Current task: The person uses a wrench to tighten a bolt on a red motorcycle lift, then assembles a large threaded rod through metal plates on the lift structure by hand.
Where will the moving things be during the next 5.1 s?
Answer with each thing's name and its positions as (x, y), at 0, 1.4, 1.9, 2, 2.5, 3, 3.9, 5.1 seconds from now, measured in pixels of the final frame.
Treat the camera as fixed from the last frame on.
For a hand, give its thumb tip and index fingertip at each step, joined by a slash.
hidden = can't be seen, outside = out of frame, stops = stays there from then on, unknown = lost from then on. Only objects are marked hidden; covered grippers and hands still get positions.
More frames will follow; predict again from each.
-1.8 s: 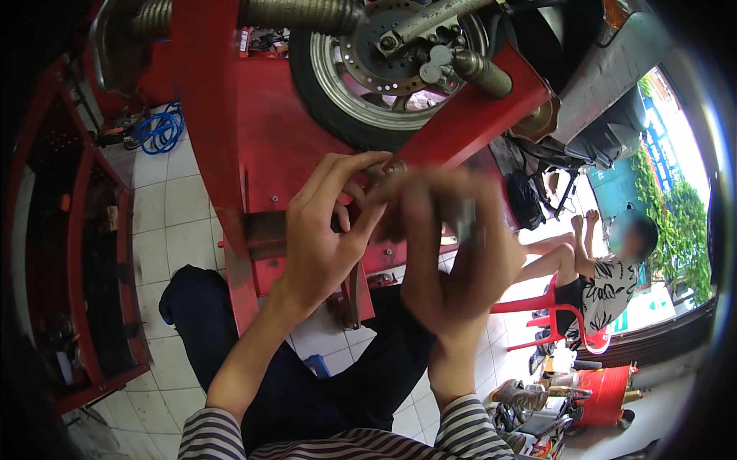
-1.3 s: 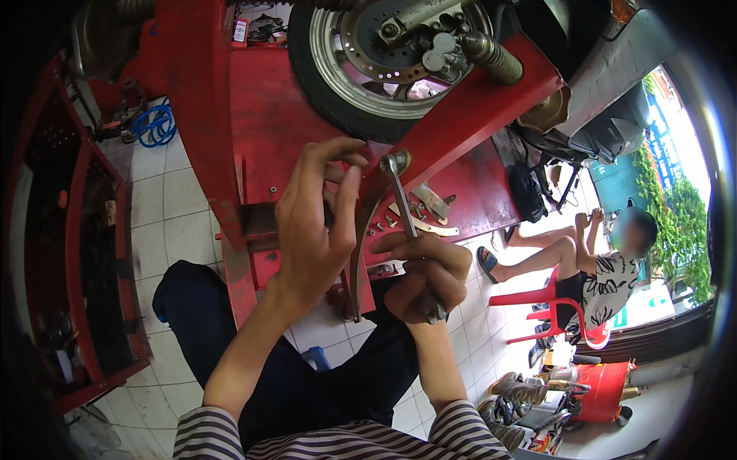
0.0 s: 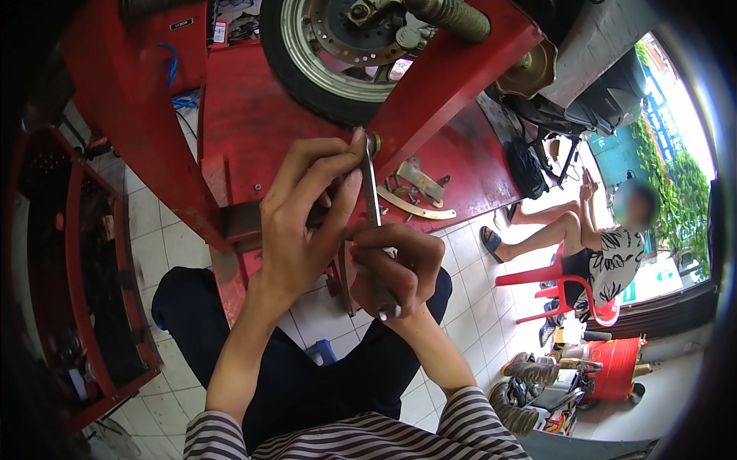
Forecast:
steel combination wrench: (374, 216) (431, 128) (390, 199) (383, 213) (411, 91) (394, 123) (386, 211) (389, 205)
left hand: (353, 175)/(360, 152) (353, 169)/(357, 159) (363, 172)/(361, 142) (361, 171)/(359, 139) (360, 162)/(354, 141) (358, 168)/(351, 134) (345, 165)/(344, 133) (352, 170)/(353, 144)
right hand: (349, 256)/(357, 252) (420, 125)/(504, 74) (377, 218)/(403, 192) (366, 249)/(374, 235) (421, 89)/(452, 55) (404, 88)/(411, 80) (370, 259)/(369, 254) (368, 257)/(381, 242)

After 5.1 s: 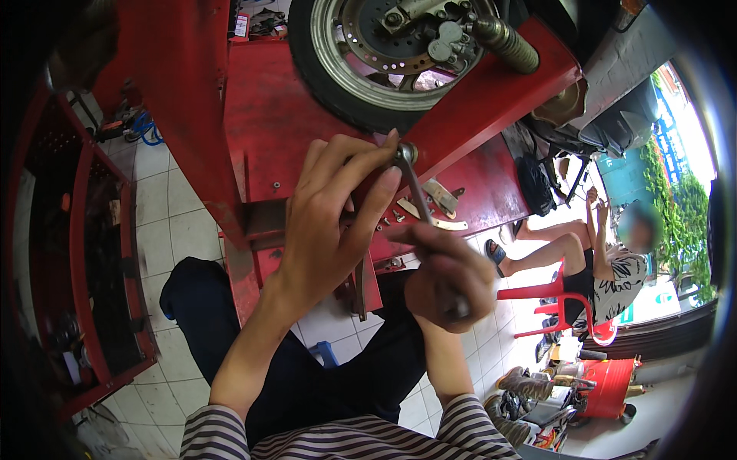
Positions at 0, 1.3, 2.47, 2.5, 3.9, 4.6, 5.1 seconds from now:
steel combination wrench: (424, 214) (432, 231) (466, 191) (467, 192) (451, 195) (453, 189) hidden
small steel nut: (405, 153) (403, 153) hidden hidden (393, 148) (389, 148) (395, 148)
left hand: (390, 176)/(393, 150) (385, 172)/(392, 144) (388, 154)/(392, 147) (391, 152)/(391, 148) (390, 149)/(379, 148) (386, 149)/(377, 139) (388, 150)/(378, 151)
right hand: (397, 263)/(415, 249) (429, 318)/(438, 279) (505, 199)/(503, 186) (505, 198)/(503, 186) (484, 188)/(484, 176) (451, 183)/(445, 180) (467, 129)/(435, 136)

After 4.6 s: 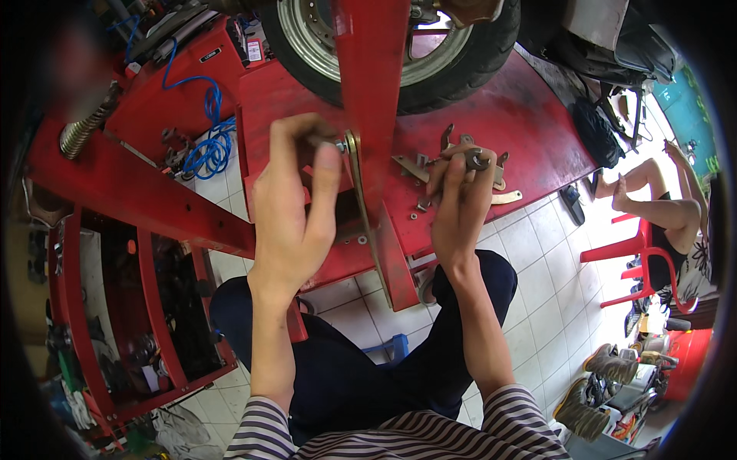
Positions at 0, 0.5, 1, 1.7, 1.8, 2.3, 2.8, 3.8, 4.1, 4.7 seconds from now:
steel combination wrench: (461, 162) hidden hidden hidden hidden (434, 138) (429, 158) stops
small steel nut: (341, 145) (354, 141) (361, 140) (388, 97) (384, 104) (365, 137) (358, 141) (351, 148) (346, 151) (333, 137)
left hand: (335, 148)/(328, 139) (335, 148)/(328, 153) (333, 148)/(332, 145) (345, 151)/(339, 133) (349, 155)/(342, 142) (340, 162)/(330, 139) (338, 149)/(328, 142) (331, 142)/(330, 145) (347, 155)/(335, 154) (321, 134)/(334, 181)
right hand: (456, 156)/(449, 154) (439, 88)/(409, 109) (432, 102)/(398, 133) (440, 108)/(397, 103) (438, 113)/(399, 95) (423, 113)/(398, 118) (396, 121)/(392, 125) (401, 114)/(389, 131) stops

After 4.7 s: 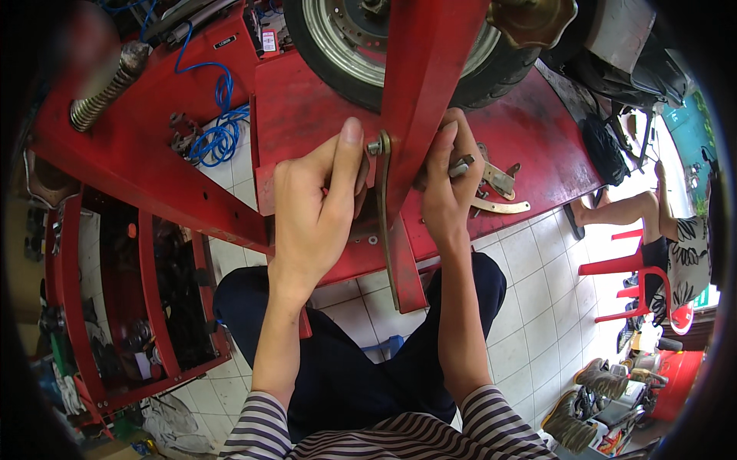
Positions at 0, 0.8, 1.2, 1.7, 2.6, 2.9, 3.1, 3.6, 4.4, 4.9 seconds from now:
steel combination wrench: (457, 168) (520, 180) (496, 182) (479, 169) (537, 197) (513, 199) (523, 201) (528, 200) (539, 204) (469, 197)
small steel nut: (350, 135) (334, 114) (334, 114) (334, 114) hidden hidden hidden hidden hidden hidden
left hand: (351, 131)/(358, 181) (276, 121)/(308, 121) (301, 128)/(305, 125) (319, 125)/(313, 119) (334, 107)/(321, 98) (328, 112)/(319, 102) (325, 113)/(316, 103) (314, 95)/(310, 84) (441, 248)/(449, 222) (328, 139)/(306, 127)
right hand: (438, 122)/(419, 134) (546, 141)/(505, 142) (504, 138)/(482, 151) (475, 129)/(469, 137) (546, 160)/(544, 162) (514, 156)/(517, 157) (530, 160)/(522, 159) (538, 160)/(530, 159) (544, 162)/(541, 163) (450, 154)/(445, 155)

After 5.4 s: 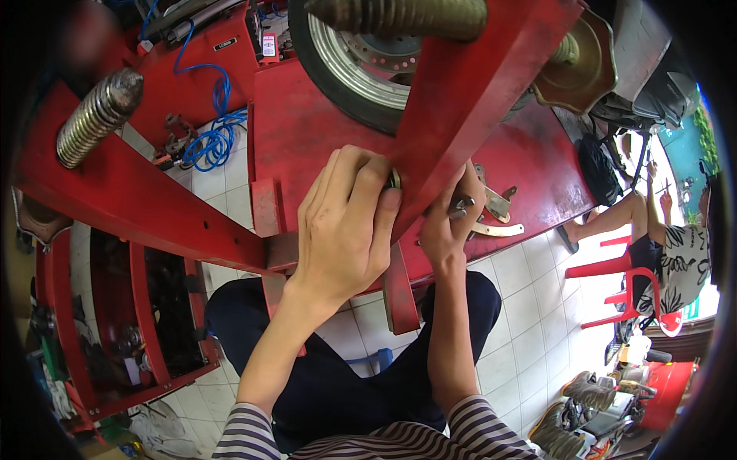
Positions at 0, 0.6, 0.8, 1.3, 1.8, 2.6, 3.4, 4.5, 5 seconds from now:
steel combination wrench: (457, 209) (464, 207) (465, 206) (468, 202) (470, 206) (558, 216) (452, 198) (468, 200) (508, 190)
curved brass-coloured metal plate: (387, 255) (387, 255) (387, 255) (387, 255) (387, 255) (387, 255) (384, 239) (380, 242) (361, 253)
steel bolt: hidden hidden hidden hidden (395, 179) (329, 159) (376, 172) hidden (482, 159)
small metal washer: (393, 179) (390, 179) (389, 179) (387, 179) (363, 183) hidden hidden hidden hidden
left hand: (393, 187)/(389, 168) (389, 174)/(384, 167) (387, 173)/(383, 165) (382, 174)/(375, 173) (368, 180)/(358, 180) (440, 268)/(437, 251) (386, 204)/(368, 176) (391, 202)/(367, 180) (364, 195)/(340, 172)
right hand: (443, 155)/(427, 166) (431, 157)/(423, 161) (431, 154)/(423, 162) (434, 155)/(421, 166) (436, 156)/(429, 167) (598, 188)/(567, 184) (429, 148)/(421, 164) (437, 171)/(424, 159) (490, 142)/(464, 159)

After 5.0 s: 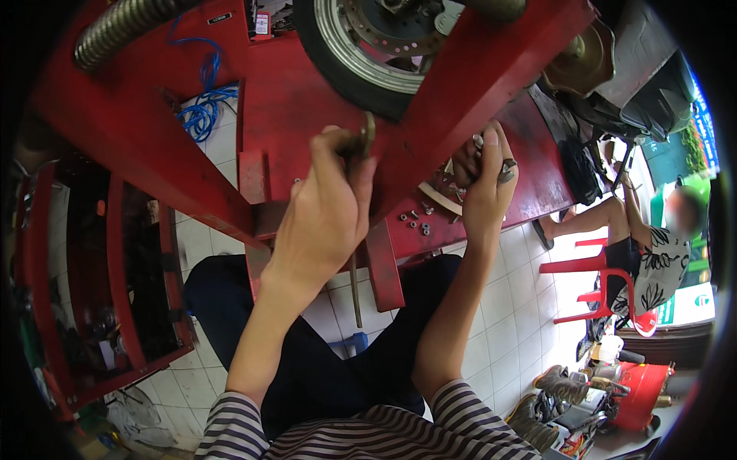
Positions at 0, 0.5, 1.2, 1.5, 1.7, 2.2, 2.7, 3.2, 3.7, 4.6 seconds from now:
steel combination wrench: (502, 172) (431, 187) (417, 307) (467, 267) (494, 230) (456, 195) (467, 194) (473, 187) (498, 199) (437, 209)
curved brass-coloured metal plate: (356, 224) (343, 246) (401, 264) (449, 226) (458, 183) (428, 168) (430, 172) (436, 177) (444, 185) (428, 175)
steel bolt: (478, 143) (415, 195) (413, 211) (413, 211) (413, 211) (413, 211) (413, 211) (413, 211) (413, 211) hidden
left hand: (367, 163)/(345, 139) (327, 166)/(315, 140) (407, 236)/(385, 199) (422, 239)/(409, 196) (392, 266)/(335, 209) (103, 375)/(120, 292) (118, 303)/(146, 248) (215, 240)/(170, 220) (297, 350)/(258, 352) (217, 294)/(221, 296)
right hand: (488, 126)/(462, 141) (423, 189)/(433, 189) (406, 308)/(398, 260) (474, 283)/(473, 248) (503, 238)/(502, 212) (468, 202)/(472, 180) (451, 197)/(470, 178) (463, 188)/(477, 176) (499, 184)/(502, 174) (450, 192)/(449, 188)

